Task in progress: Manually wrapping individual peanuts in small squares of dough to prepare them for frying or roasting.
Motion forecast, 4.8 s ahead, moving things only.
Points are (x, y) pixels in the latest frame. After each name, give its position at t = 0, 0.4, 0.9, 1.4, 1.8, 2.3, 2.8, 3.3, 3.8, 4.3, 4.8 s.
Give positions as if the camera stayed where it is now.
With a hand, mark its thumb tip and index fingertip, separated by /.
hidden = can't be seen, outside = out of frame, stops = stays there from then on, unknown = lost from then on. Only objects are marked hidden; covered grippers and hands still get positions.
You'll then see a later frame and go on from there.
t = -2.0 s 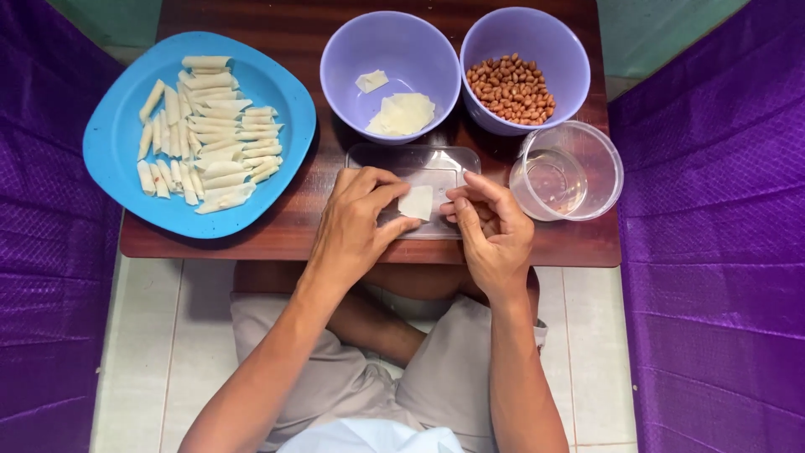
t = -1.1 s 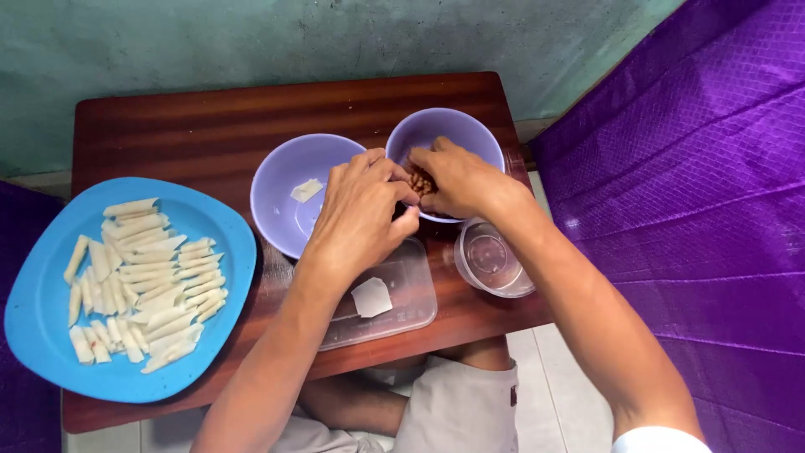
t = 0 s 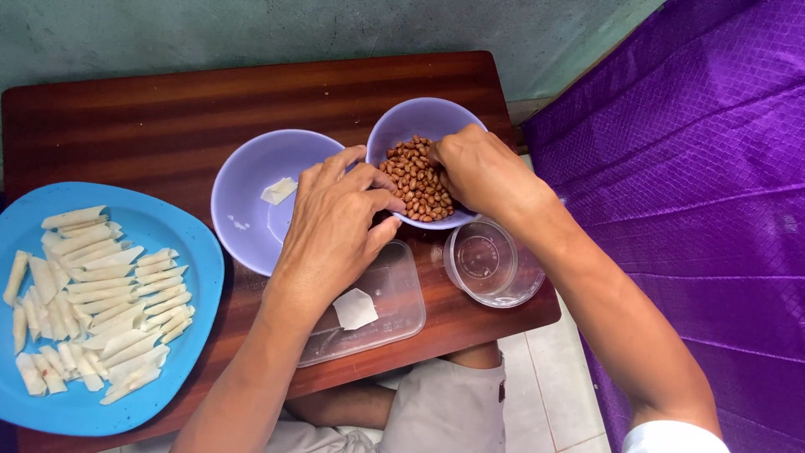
small square dough wrapper: (355, 310) (355, 310) (355, 310) (358, 305) (354, 299) (351, 294) (349, 297) (352, 296) (351, 292) stops
reddish-brown peanut: hidden (439, 171) (425, 181) (369, 335) hidden hidden hidden hidden hidden hidden hidden
left hand: (393, 222)/(397, 215) (396, 228)/(399, 218) (398, 242)/(400, 221) (336, 342)/(345, 333) (341, 339)/(343, 335) (341, 335)/(337, 333) (340, 335)/(343, 329) (339, 333)/(341, 328) (339, 328)/(341, 325) (338, 322)/(340, 319) (338, 314)/(337, 310)
right hand: (447, 175)/(442, 166) (453, 175)/(447, 174) (432, 191)/(429, 177) (382, 336)/(368, 335) (354, 332)/(348, 333) (347, 338)/(337, 331) (347, 336)/(338, 335) (347, 335)/(344, 334) (346, 328)/(348, 325) (347, 322)/(347, 320) (344, 319)/(346, 316)

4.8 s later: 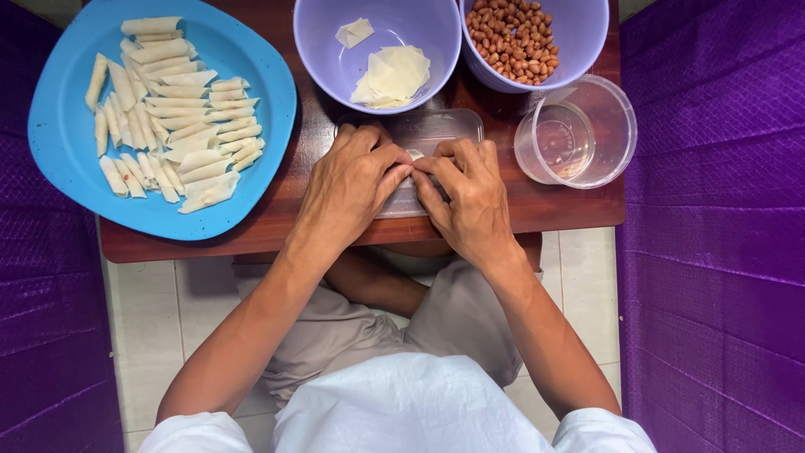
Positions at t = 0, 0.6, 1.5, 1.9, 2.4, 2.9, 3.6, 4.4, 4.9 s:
small square dough wrapper: (414, 157) (413, 161) (425, 200) (419, 206) (442, 213) (451, 216) (447, 215) (397, 236) (255, 251)
left hand: (406, 168)/(403, 167) (405, 167)/(403, 163) (420, 205)/(429, 180) (422, 210)/(423, 193) (450, 219)/(443, 212) (461, 220)/(453, 216) (457, 222)/(451, 216) (407, 250)/(400, 233) (263, 262)/(256, 253)
right hand: (415, 168)/(416, 167) (418, 162)/(416, 160) (432, 192)/(418, 211) (432, 196)/(418, 219) (452, 213)/(445, 213) (487, 199)/(464, 208) (451, 219)/(450, 213) (405, 249)/(403, 240) (271, 256)/(267, 246)

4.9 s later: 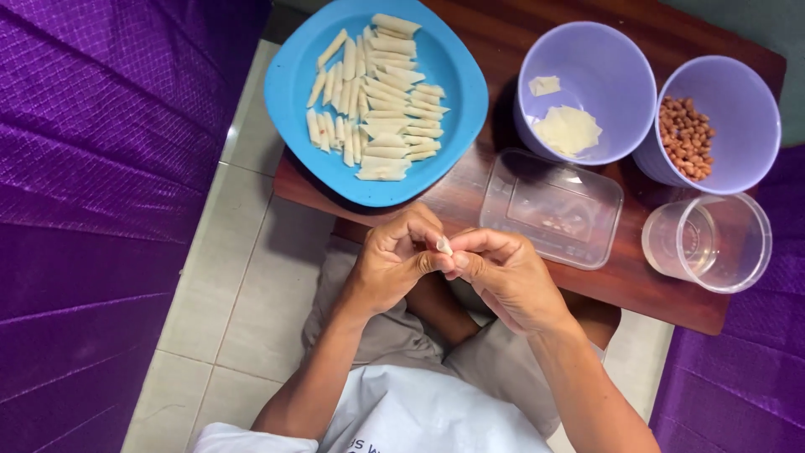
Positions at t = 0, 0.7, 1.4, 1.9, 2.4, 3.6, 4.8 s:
small square dough wrapper: (444, 247) (416, 66) (407, 65) (416, 79) stops
small irregular dough wrapper: (545, 86) (545, 86) (545, 86) (545, 86) (545, 86) (545, 86) (544, 156)
left hand: (460, 260)/(449, 250) (373, 49)/(377, 27) (385, 52)/(390, 45) (399, 49)/(405, 39) (547, 168)/(559, 158) (547, 160)/(551, 161) (549, 185)/(549, 144)
right hand: (449, 255)/(442, 245) (436, 52)/(438, 54) (431, 55)/(419, 61) (543, 58)/(520, 30) (539, 126)/(542, 117) (633, 146)/(629, 131) (576, 166)/(574, 161)

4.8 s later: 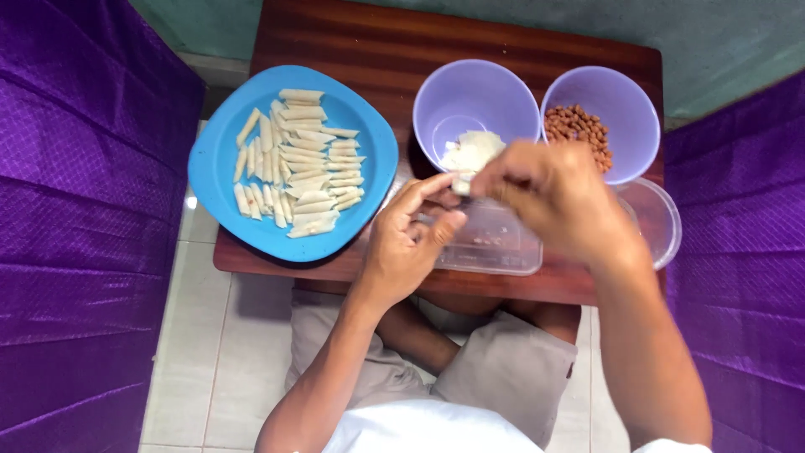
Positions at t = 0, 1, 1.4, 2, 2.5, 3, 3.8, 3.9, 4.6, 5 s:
small irregular dough wrapper: (463, 184) (491, 255) (485, 263) (483, 261) (485, 264) (502, 263) (522, 259) (519, 261) (520, 264) (521, 268)
left hand: (463, 213)/(457, 176) (488, 251)/(481, 231) (507, 274)/(498, 239) (482, 258)/(478, 246) (484, 258)/(483, 245) (499, 261)/(498, 248) (502, 256)/(502, 248) (499, 254)/(502, 256) (508, 264)/(502, 256) (519, 273)/(515, 273)
right hand: (484, 191)/(481, 188) (496, 273)/(508, 266) (495, 275)/(500, 271) (499, 254)/(517, 252) (508, 252)/(518, 233) (524, 250)/(529, 234) (549, 253)/(557, 239) (546, 256)/(554, 244) (547, 259)/(557, 242) (524, 272)/(532, 272)

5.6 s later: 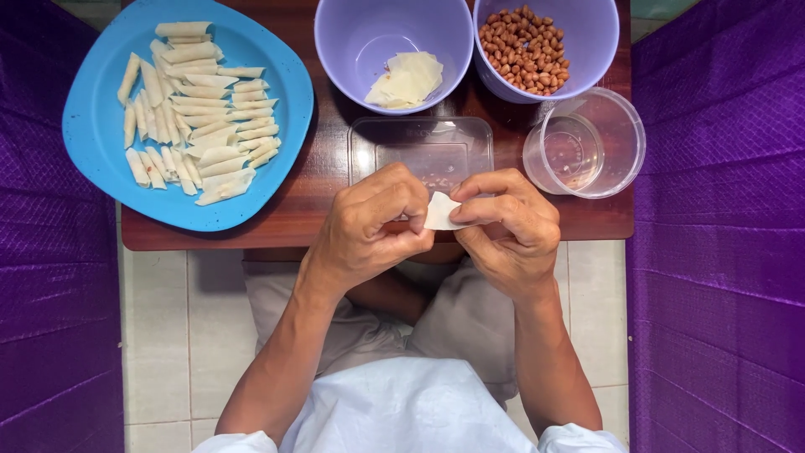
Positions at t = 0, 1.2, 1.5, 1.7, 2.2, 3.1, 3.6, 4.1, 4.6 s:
left hand: (449, 224)/(419, 230) (452, 230)/(417, 238) (451, 233)/(422, 236) (452, 234)/(418, 240) (446, 230)/(415, 231) (442, 230)/(423, 229) (441, 237)/(419, 236) (438, 236)/(417, 237) (432, 228)/(416, 227)

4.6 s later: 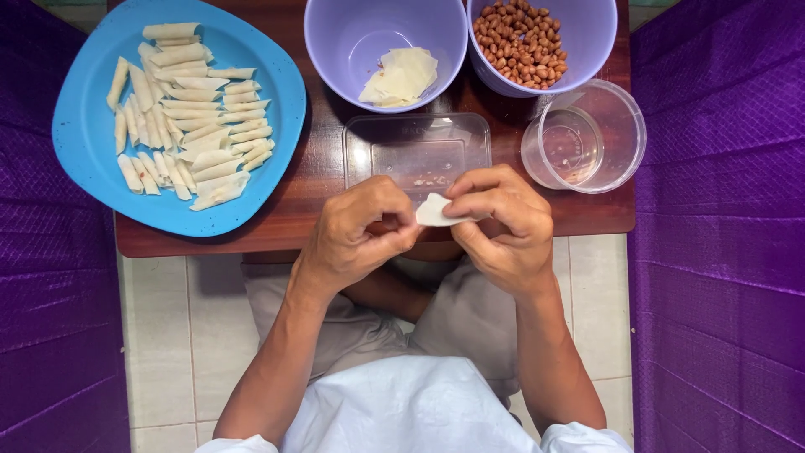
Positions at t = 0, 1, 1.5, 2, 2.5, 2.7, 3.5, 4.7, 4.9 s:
small irregular dough wrapper: (435, 211) (416, 212) (420, 217) (424, 222) (426, 178) stops
reddish-brown peanut: hidden hidden hidden hidden hidden hidden hidden (558, 28) (471, 153)
left hand: (430, 228)/(414, 228) (409, 208)/(413, 201) (418, 212)/(411, 210) (418, 212)/(409, 212) (423, 194)/(423, 180) (421, 192)/(421, 175) (486, 87)/(496, 73) (448, 142)/(469, 130) (394, 196)/(404, 179)
right hand: (445, 208)/(445, 214) (433, 209)/(420, 209) (431, 221)/(419, 220) (438, 212)/(428, 209) (436, 199)/(427, 202) (436, 195)/(427, 197) (529, 50)/(521, 25) (581, 39)/(560, 26) (481, 171)/(469, 152)

